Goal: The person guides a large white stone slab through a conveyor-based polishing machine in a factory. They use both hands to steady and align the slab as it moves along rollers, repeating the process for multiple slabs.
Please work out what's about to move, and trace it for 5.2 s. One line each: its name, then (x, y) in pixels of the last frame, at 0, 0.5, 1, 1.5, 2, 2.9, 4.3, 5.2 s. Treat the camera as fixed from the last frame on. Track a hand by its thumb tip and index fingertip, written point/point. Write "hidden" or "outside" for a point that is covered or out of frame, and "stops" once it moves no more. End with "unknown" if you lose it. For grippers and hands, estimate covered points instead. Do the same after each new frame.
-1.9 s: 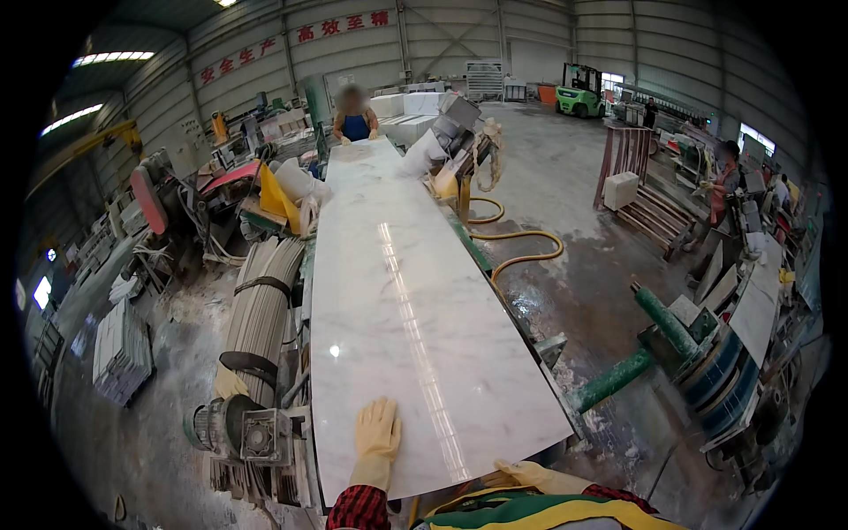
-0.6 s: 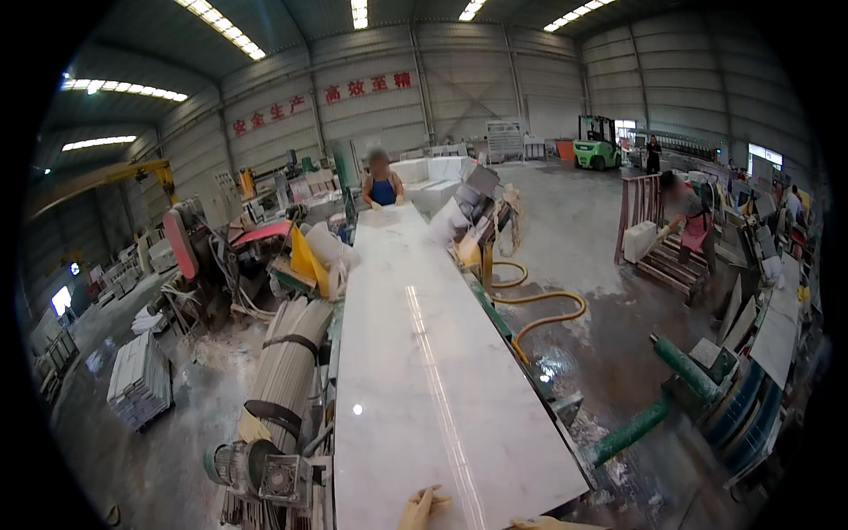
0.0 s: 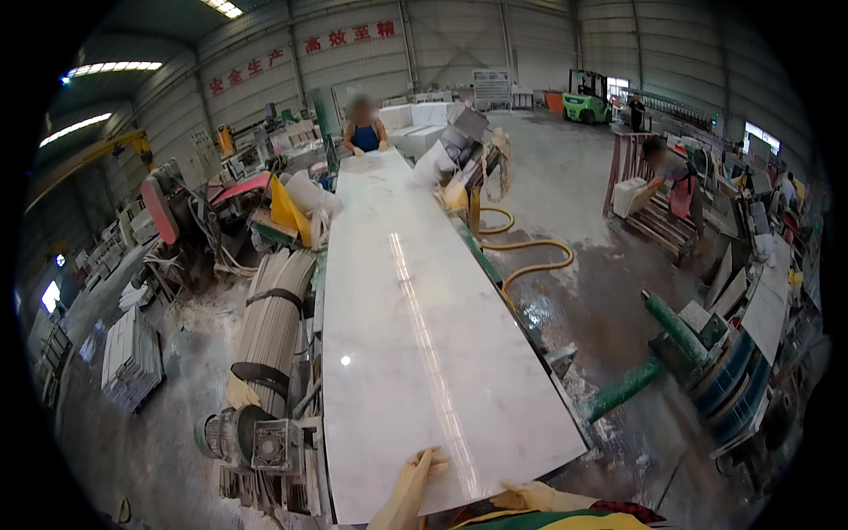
white marble slab: (440, 408) (442, 411) (444, 413) (449, 414) (457, 421) (581, 386) (742, 401) (759, 356)
left hand: (428, 450)/(437, 450) (429, 451)/(438, 450) (412, 411)/(405, 389) (410, 406)/(399, 410) (419, 423)/(397, 413) (418, 400)/(391, 416) (679, 398)/(665, 400) (686, 395)/(674, 409)
right hand: (509, 483)/(495, 494) (503, 488)/(494, 497) (498, 490)/(494, 498) (500, 494)/(498, 489) (502, 502)/(500, 495) (552, 461)/(541, 456) (723, 437)/(725, 436) (709, 459)/(703, 460)

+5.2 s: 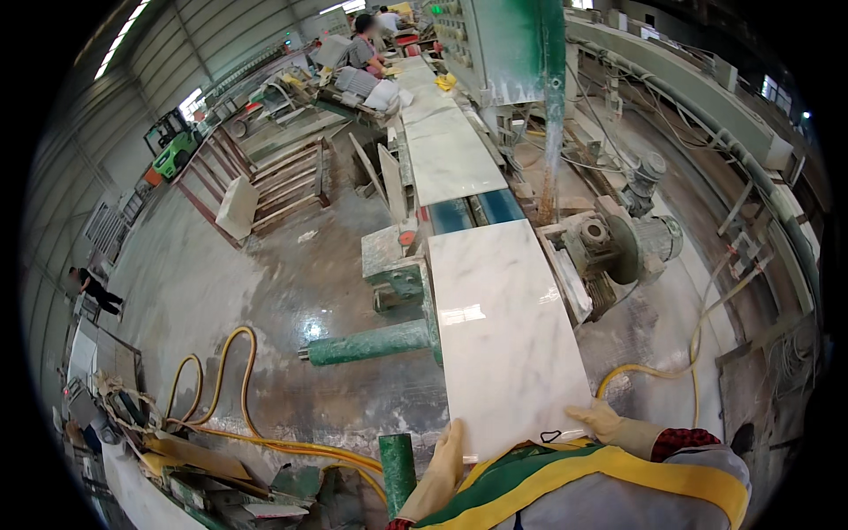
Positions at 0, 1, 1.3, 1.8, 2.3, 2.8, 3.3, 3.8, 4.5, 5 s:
white marble slab: (504, 325) (494, 261) (491, 257) (488, 259) (491, 271) (475, 260) (469, 245) stops
white marble slab with grey veins: (143, 497) (143, 497) (143, 497) (143, 497) (143, 497) (143, 497) outside outside outside outside
left hand: (458, 419)/(466, 422) (452, 365)/(459, 368) (450, 360)/(459, 364) (454, 356)/(454, 364) (434, 366)/(441, 370) (343, 496)/(346, 484) outside outside outside outside
right hand: (567, 413)/(561, 405) (555, 340)/(549, 344) (553, 339)/(548, 346) (550, 341)/(550, 341) (563, 330)/(568, 329) (464, 359)/(453, 337) (568, 334)/(555, 310) (487, 429)/(473, 412) (506, 500)/(498, 491) outside

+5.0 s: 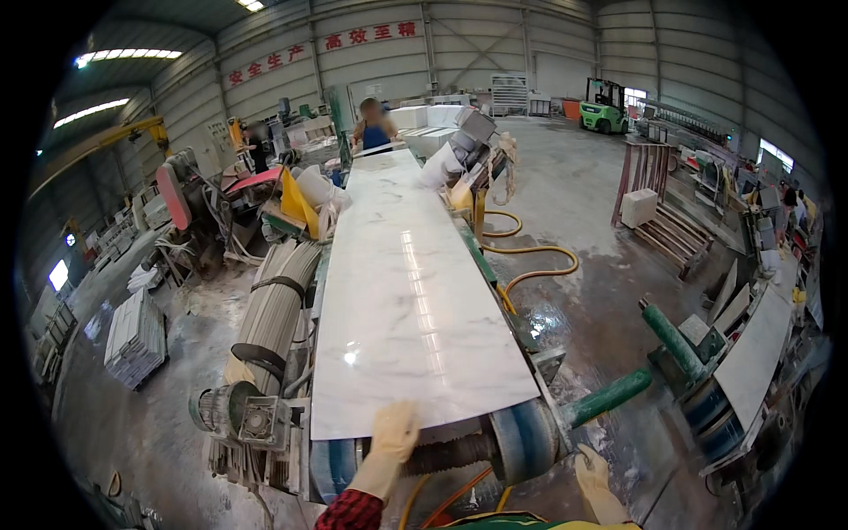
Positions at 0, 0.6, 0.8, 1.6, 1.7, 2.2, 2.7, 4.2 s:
white marble slab with grey veins: (411, 338) (391, 343) (390, 343) (409, 342) (411, 343) (416, 346) (404, 339) (396, 327)
left hand: (417, 422)/(414, 405) (351, 430)/(343, 415) (351, 431)/(343, 417) (351, 433)/(344, 419) (351, 434)/(345, 419) (333, 407)/(323, 406) (357, 414)/(346, 399) (341, 413)/(328, 401)
right hand: (579, 457)/(580, 450) (518, 463)/(522, 441) (517, 464)/(522, 442) (528, 463)/(527, 449) (528, 464)/(526, 450) (551, 406)/(545, 407) (532, 421)/(531, 419) (498, 381)/(499, 360)

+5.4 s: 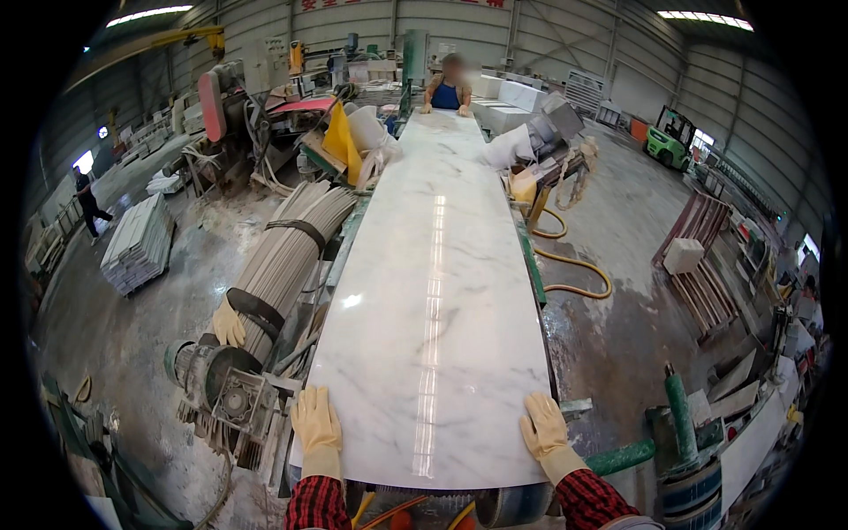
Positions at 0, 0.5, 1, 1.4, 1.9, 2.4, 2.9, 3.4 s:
white marble slab with grey veins: (427, 358) (431, 362) (425, 367) (422, 366) (430, 375) (438, 384) (435, 387) (437, 391)
left hand: (329, 406)/(322, 390) (332, 406)/(322, 396) (327, 412)/(320, 396) (326, 412)/(321, 397) (320, 414)/(315, 398) (331, 414)/(323, 398) (347, 405)/(345, 387) (344, 406)/(343, 389)
right hand: (525, 420)/(530, 401) (524, 418)/(528, 405) (532, 419)/(529, 407) (532, 421)/(531, 407) (528, 424)/(529, 409) (533, 489)/(539, 472) (533, 494)/(540, 479) (531, 496)/(539, 481)

